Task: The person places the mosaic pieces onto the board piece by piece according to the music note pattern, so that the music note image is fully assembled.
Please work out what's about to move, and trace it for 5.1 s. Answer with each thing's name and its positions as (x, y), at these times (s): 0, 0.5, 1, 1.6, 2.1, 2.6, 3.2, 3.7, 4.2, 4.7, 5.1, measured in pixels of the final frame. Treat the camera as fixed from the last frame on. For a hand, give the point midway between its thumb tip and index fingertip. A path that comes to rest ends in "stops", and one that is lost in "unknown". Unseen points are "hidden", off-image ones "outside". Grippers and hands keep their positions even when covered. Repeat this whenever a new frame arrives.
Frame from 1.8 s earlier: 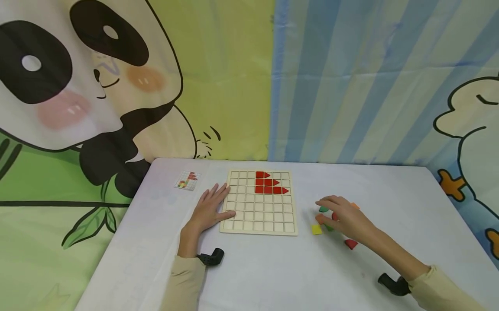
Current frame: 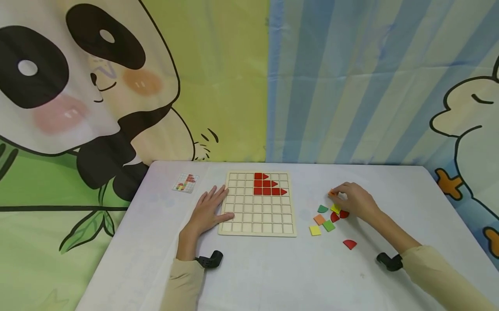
orange square tile: (333, 194) (264, 202) (256, 199) stops
green square tile: (329, 225) (329, 225) (329, 225) (329, 225) (329, 225) (329, 225) (326, 224) (311, 224) (262, 213) (257, 208) (257, 208)
right hand: (331, 199) (263, 204) (254, 203) (256, 206) (267, 225) (320, 230) (327, 231) (310, 227) (262, 216) (254, 212) (260, 220)

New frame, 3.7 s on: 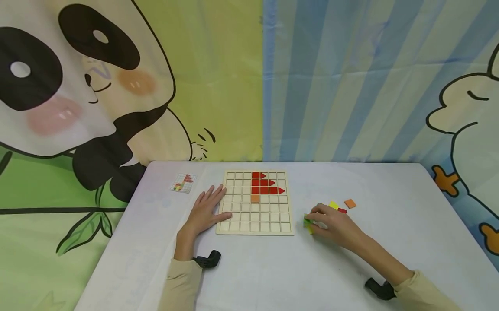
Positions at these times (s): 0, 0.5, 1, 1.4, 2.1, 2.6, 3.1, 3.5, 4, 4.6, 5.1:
green square tile: (308, 223) (260, 212) (255, 207) stops
orange square tile: (316, 216) (316, 216) (316, 216) (316, 216) (316, 216) (315, 215) (314, 219) (276, 216) (254, 216) stops
right hand: (307, 226) (260, 215) (252, 211) (258, 219) (324, 230) (318, 226) (315, 225) (273, 221) (251, 222) (299, 224) (338, 218)

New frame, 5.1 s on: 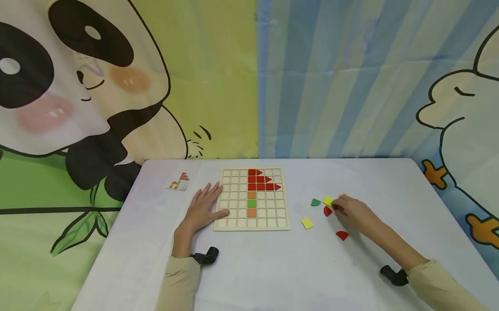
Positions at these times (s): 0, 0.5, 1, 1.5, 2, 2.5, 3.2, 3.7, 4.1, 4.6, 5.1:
red quarter-circle tile: (336, 207) (338, 208) (294, 215) (252, 222) stops
yellow square tile: (307, 223) (307, 223) (307, 223) (307, 223) (307, 223) (307, 223) (306, 222) (274, 221) (242, 223) stops
right hand: (333, 213) (337, 212) (291, 221) (252, 224) (248, 234) (296, 248) (308, 233) (273, 227) (241, 228) (242, 233) (318, 207)

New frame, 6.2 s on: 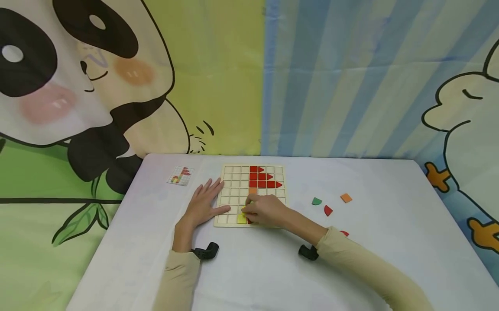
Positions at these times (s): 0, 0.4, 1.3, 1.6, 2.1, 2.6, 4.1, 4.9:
red quarter-circle tile: (345, 233) (345, 233) (345, 233) (341, 235) (338, 237) (262, 206) (243, 200) (243, 200)
right hand: (244, 217) (239, 216) (328, 236) (339, 241) (332, 241) (258, 211) (288, 223) (324, 213)

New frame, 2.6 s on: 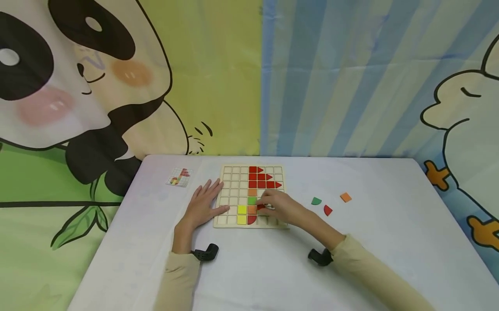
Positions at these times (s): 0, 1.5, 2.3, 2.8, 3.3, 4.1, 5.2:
red quarter-circle tile: (261, 206) (242, 201) stops
red quarter-circle tile: (327, 210) (327, 210) (325, 210) (324, 210) (264, 200) (233, 201) (233, 201)
right hand: (257, 212) (287, 224) (323, 213) (324, 215) (265, 205) (231, 207) (342, 201)

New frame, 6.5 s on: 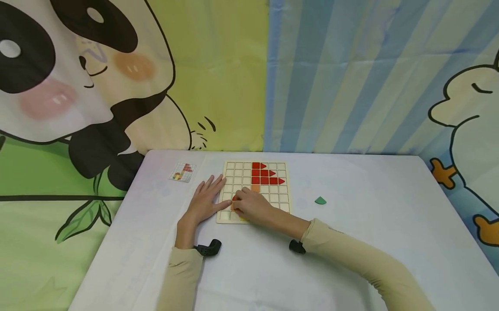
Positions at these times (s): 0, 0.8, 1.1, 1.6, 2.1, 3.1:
green quarter-circle tile: (320, 200) (320, 200) (320, 200) (323, 201) (321, 202) (243, 214)
right hand: (232, 211) (235, 210) (276, 211) (321, 209) (319, 210) (243, 222)

